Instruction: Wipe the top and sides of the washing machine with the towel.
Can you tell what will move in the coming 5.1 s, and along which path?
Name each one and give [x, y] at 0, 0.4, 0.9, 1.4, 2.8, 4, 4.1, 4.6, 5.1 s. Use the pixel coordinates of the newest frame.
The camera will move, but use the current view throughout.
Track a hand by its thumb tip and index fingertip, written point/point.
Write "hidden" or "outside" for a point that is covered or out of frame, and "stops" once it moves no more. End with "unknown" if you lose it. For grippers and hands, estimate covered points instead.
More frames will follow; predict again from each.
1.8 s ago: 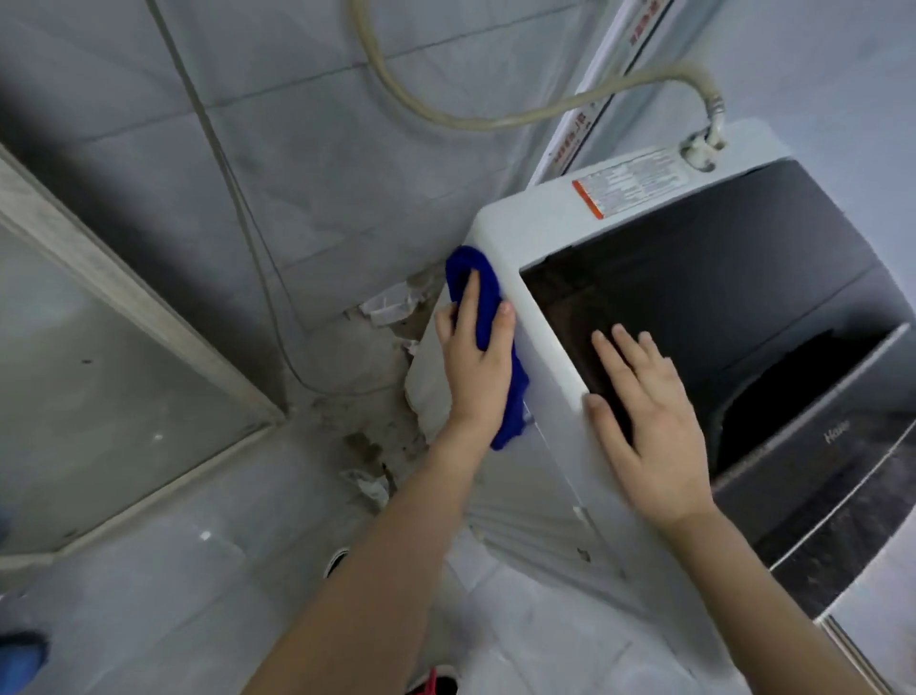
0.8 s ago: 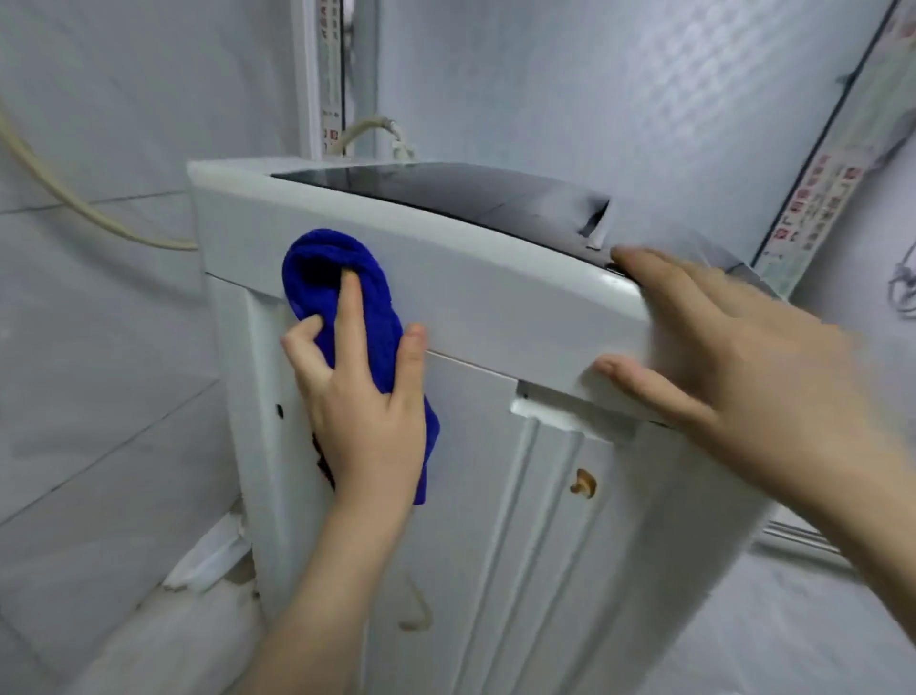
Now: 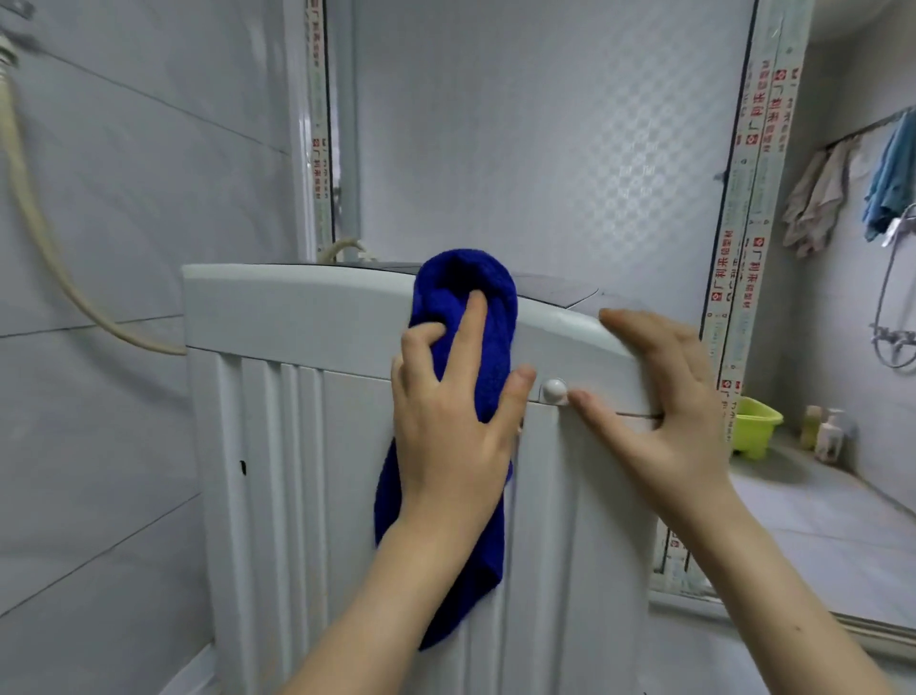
blue towel: [487, 398] [433, 447] [484, 456] [516, 526] [373, 553] [341, 490] [373, 499] [372, 499] [342, 486]
left hand: [526, 360]/[478, 292] [442, 355]/[414, 303] [497, 359]/[454, 300] [536, 490]/[512, 431] [386, 503]/[355, 458] [362, 457]/[361, 410] [388, 469]/[397, 412] [367, 466]/[375, 416] [335, 453]/[347, 405]
right hand: [586, 383]/[610, 319] [644, 367]/[622, 320] [639, 380]/[618, 324] [601, 515]/[674, 437] [456, 477]/[448, 404] [465, 477]/[452, 409] [462, 468]/[445, 401] [454, 433]/[437, 370] [453, 437]/[439, 371]

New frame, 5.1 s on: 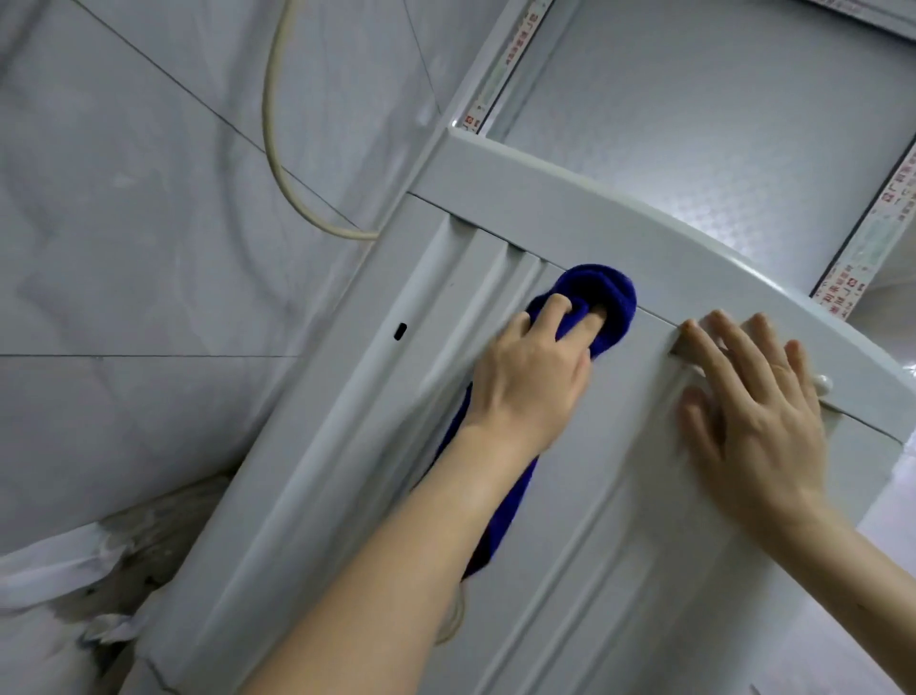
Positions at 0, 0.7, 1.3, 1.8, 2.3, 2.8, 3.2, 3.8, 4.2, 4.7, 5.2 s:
blue towel: [541, 387] [445, 411] [370, 478] [421, 468] [498, 506] [464, 568] [397, 665] [368, 605] [374, 561] [432, 518] [383, 611]
left hand: [575, 350]/[584, 318] [442, 295]/[440, 261] [370, 390]/[370, 359] [445, 391]/[442, 358] [522, 455]/[507, 413] [481, 505]/[455, 469] [387, 577]/[363, 546] [363, 536]/[357, 503] [382, 495]/[381, 461] [450, 458]/[432, 422] [380, 531]/[358, 502]
right hand: [695, 387]/[702, 327] [577, 329]/[570, 265] [571, 327]/[568, 268] [587, 351]/[574, 297] [610, 490]/[594, 436] [613, 491]/[596, 437] [611, 492]/[595, 440] [608, 492]/[593, 436] [603, 494]/[587, 435] [602, 491]/[591, 435] [565, 496]/[582, 423]

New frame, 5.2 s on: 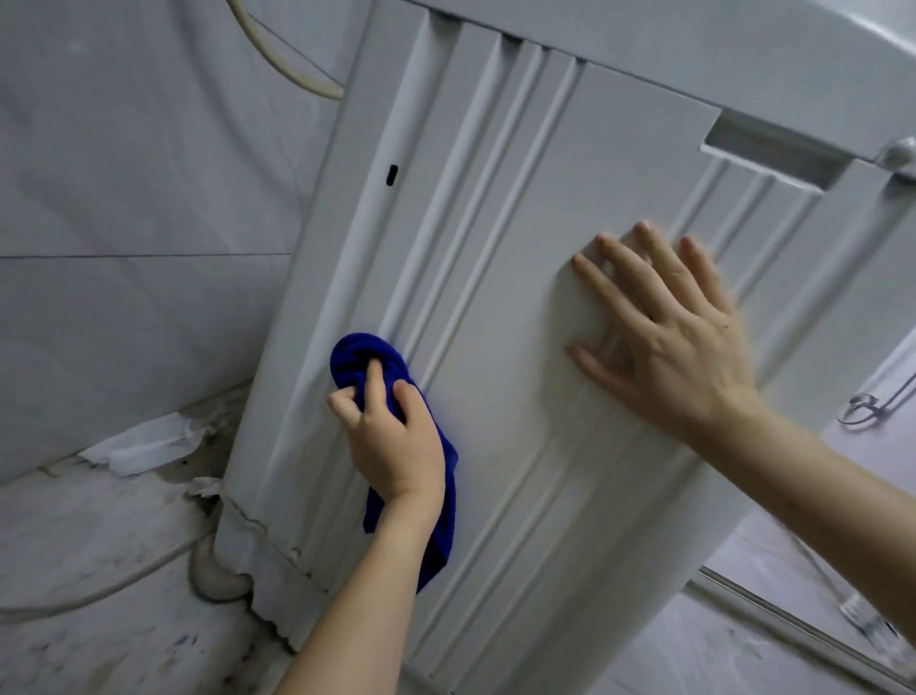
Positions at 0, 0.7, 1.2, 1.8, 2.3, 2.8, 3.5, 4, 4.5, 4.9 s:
blue towel: [408, 447] [403, 460] [371, 505] [349, 537] [377, 520] [400, 463] [407, 353] [326, 554] [438, 419] [453, 474]
left hand: [397, 379]/[375, 357] [395, 393]/[371, 371] [363, 451]/[348, 431] [338, 500]/[322, 483] [365, 480]/[354, 461] [406, 417]/[382, 394] [416, 303]/[395, 282] [287, 485]/[270, 478] [448, 370]/[422, 350] [459, 418]/[432, 402]
right hand: [577, 327]/[595, 248] [542, 316]/[572, 223] [541, 319]/[568, 227] [540, 321]/[566, 231] [538, 325]/[560, 238] [540, 322]/[564, 237] [538, 323]/[558, 236] [538, 323]/[558, 239] [555, 309]/[569, 242] [619, 363]/[613, 299]

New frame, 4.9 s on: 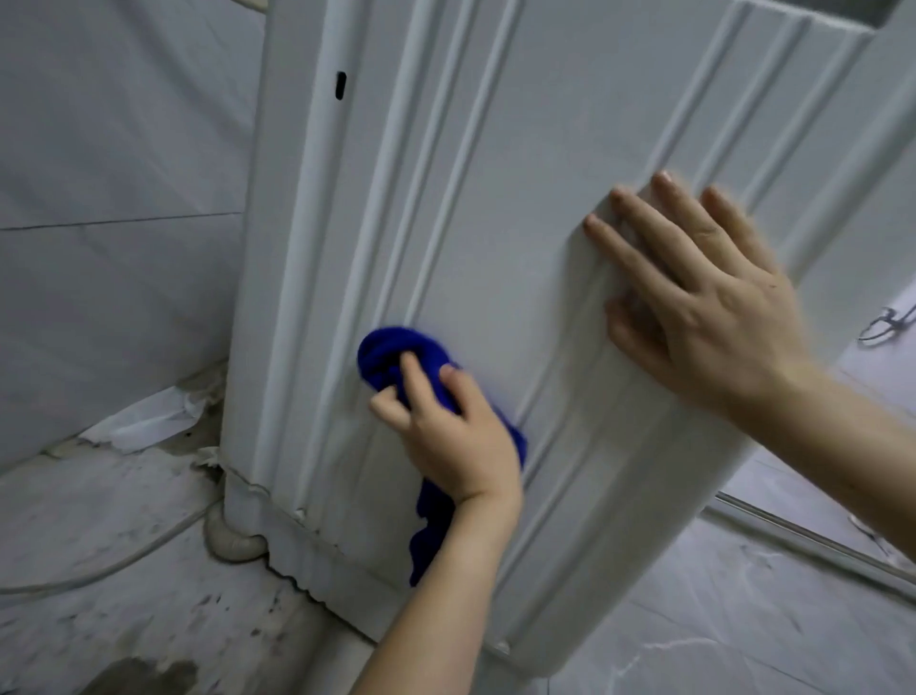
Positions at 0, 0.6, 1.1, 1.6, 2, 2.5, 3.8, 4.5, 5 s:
blue towel: [447, 423] [473, 422] [505, 413] [577, 445] [663, 281] [693, 275] [653, 451] [597, 497] [616, 539]
left hand: [447, 364]/[418, 349] [479, 365]/[447, 346] [511, 366]/[478, 344] [604, 400]/[581, 369] [734, 227]/[713, 170] [755, 216]/[740, 155] [684, 427]/[678, 387] [642, 489]/[640, 458] [654, 518]/[646, 488]
right hand: [621, 283]/[611, 206] [623, 282]/[611, 205] [807, 269]/outside [768, 346]/[901, 299] [763, 373]/[885, 313] [759, 364]/[873, 333] [728, 452]/[784, 404] [699, 470]/[752, 431] [692, 484]/[748, 441]

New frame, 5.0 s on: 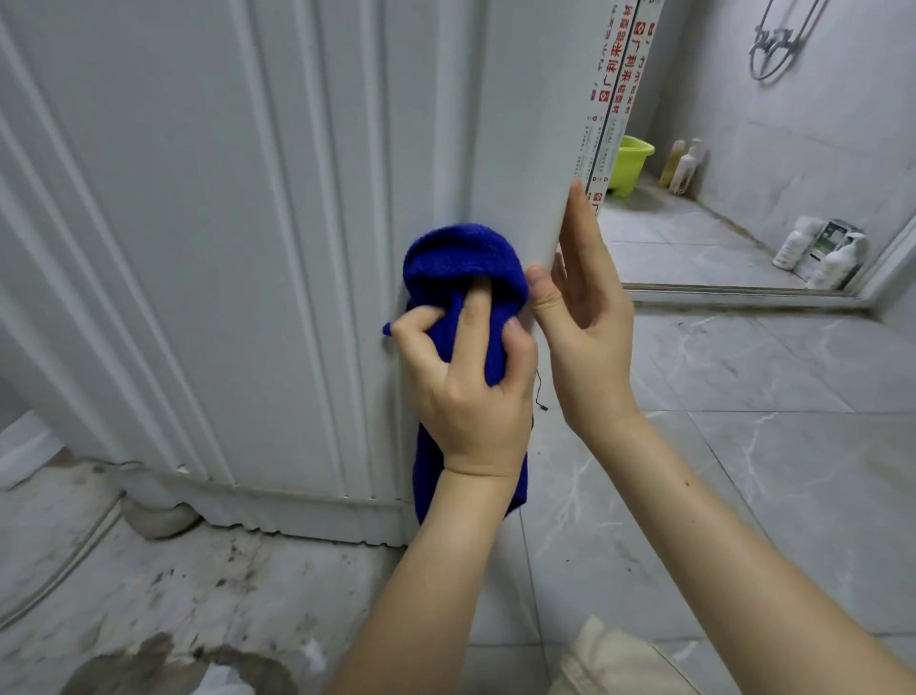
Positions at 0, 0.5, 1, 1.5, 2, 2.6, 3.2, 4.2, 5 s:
blue towel: [467, 358] [420, 421] [391, 461] [380, 457] [378, 453] [370, 370] hidden hidden hidden
left hand: [500, 319]/[483, 290] [424, 362]/[397, 338] [382, 424]/[341, 419] [372, 422]/[340, 417] [381, 423]/[348, 414] [383, 328]/[336, 317] unknown
right hand: [528, 264]/[578, 188] [523, 279]/[568, 211] [524, 280]/[571, 211] [520, 277]/[569, 209] [495, 276]/[567, 200] [494, 297]/[562, 237] unknown

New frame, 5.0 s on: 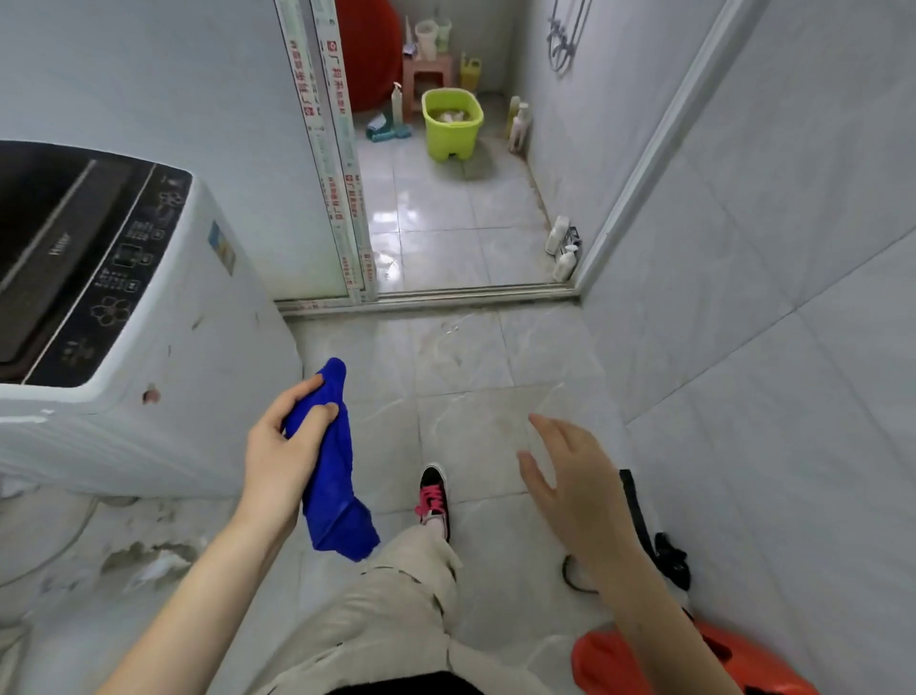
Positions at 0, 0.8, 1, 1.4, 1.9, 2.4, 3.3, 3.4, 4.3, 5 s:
blue towel: [329, 461] [372, 230] [386, 242] [428, 302] [328, 316] [271, 285] [240, 270] [246, 274] [241, 274] [245, 280]
left hand: [328, 402]/[325, 374] [348, 197]/[332, 189] [350, 220]/[330, 219] [391, 303]/[370, 312] [305, 320]/[282, 317] [276, 280]/[257, 274] [235, 252]/[226, 237] [243, 262]/[235, 245] [224, 251]/[211, 239] [232, 262]/[215, 252]
right hand: [525, 451]/[534, 423] [475, 184]/[459, 173] [451, 170]/[428, 166] [394, 203]/[368, 212] [295, 254]/[274, 258] [254, 266]/[237, 237] stops

